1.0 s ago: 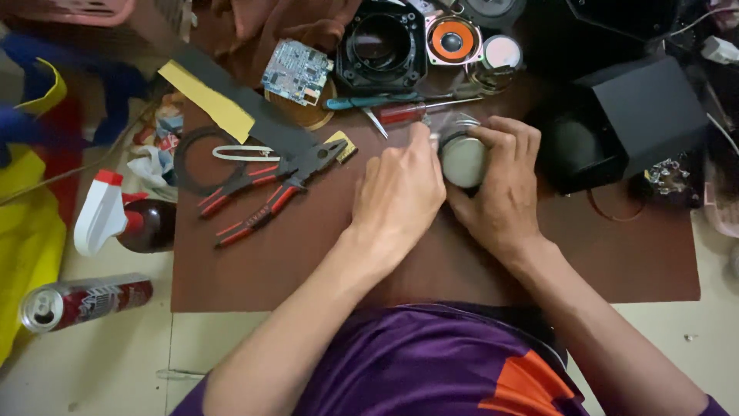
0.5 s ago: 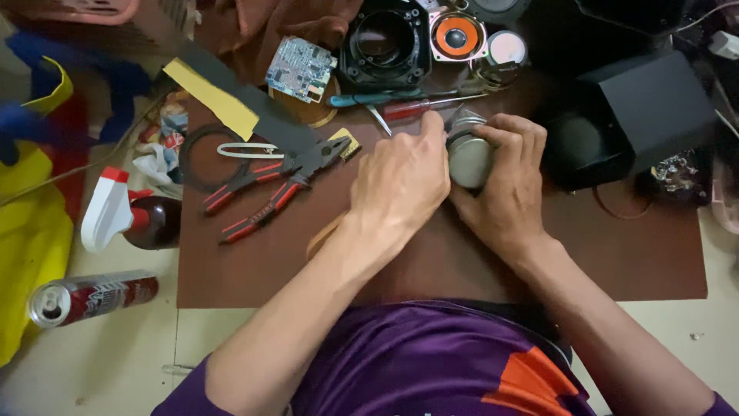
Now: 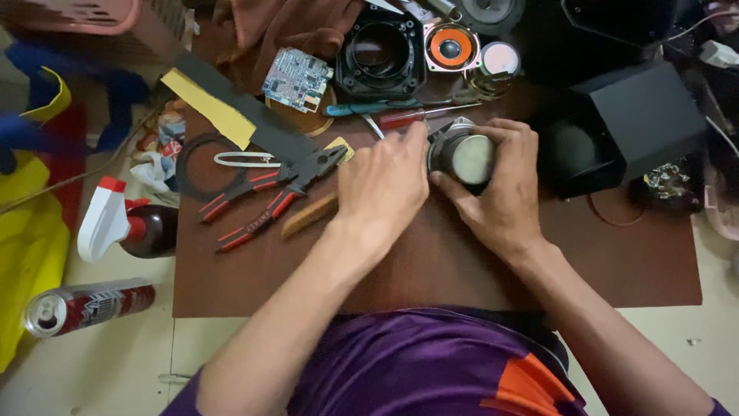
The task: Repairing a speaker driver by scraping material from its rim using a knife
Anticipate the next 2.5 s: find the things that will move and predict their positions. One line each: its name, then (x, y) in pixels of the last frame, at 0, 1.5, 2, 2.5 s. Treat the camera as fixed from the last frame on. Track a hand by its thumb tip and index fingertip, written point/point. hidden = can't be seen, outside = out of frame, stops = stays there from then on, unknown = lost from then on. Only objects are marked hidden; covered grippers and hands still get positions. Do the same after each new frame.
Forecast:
left hand: (416, 153)/(417, 142) (413, 155)/(414, 153) (413, 151)/(414, 149) (418, 153)/(407, 158)
right hand: (437, 178)/(478, 133) (429, 182)/(467, 145) (426, 185)/(466, 145) (432, 179)/(471, 140)

